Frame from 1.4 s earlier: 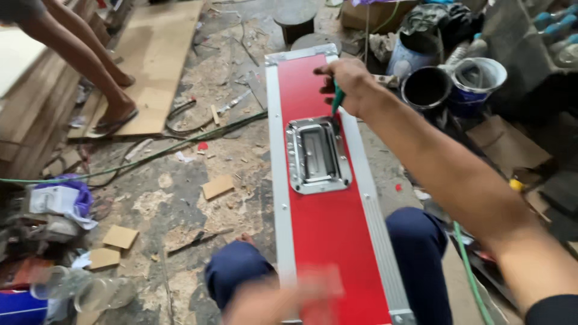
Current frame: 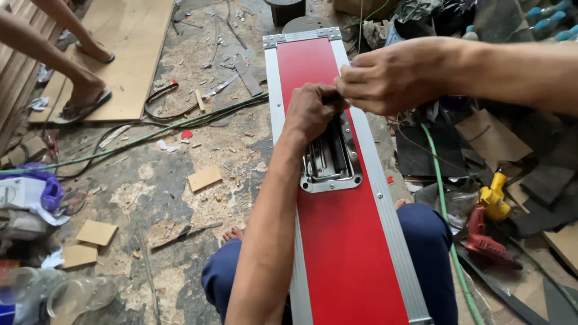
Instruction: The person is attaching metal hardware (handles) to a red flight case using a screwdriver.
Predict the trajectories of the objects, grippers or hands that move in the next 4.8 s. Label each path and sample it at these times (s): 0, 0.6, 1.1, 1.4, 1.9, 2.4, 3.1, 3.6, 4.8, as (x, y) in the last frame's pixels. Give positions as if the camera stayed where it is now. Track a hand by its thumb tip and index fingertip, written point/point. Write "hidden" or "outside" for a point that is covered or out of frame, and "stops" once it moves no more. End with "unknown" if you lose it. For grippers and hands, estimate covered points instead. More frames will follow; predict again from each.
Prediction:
green-handled screwdriver: hidden (345, 83) (341, 88) (346, 89) (333, 93) (345, 102) (339, 88) (344, 95) hidden
left hand: (350, 109)/(341, 113) (211, 86)/(209, 71) (245, 72)/(251, 63) (263, 69)/(270, 64) (249, 66)/(257, 59) (232, 60)/(239, 52) (242, 65)/(254, 61) (269, 65)/(277, 60) (259, 62)/(270, 57)
right hand: (352, 101)/(353, 94) (319, 80)/(317, 68) (359, 94)/(318, 73) (340, 100)/(392, 104) (374, 86)/(341, 98) (324, 87)/(365, 90) (356, 93)/(324, 79) (337, 87)/(378, 90) (345, 106)/(353, 95)

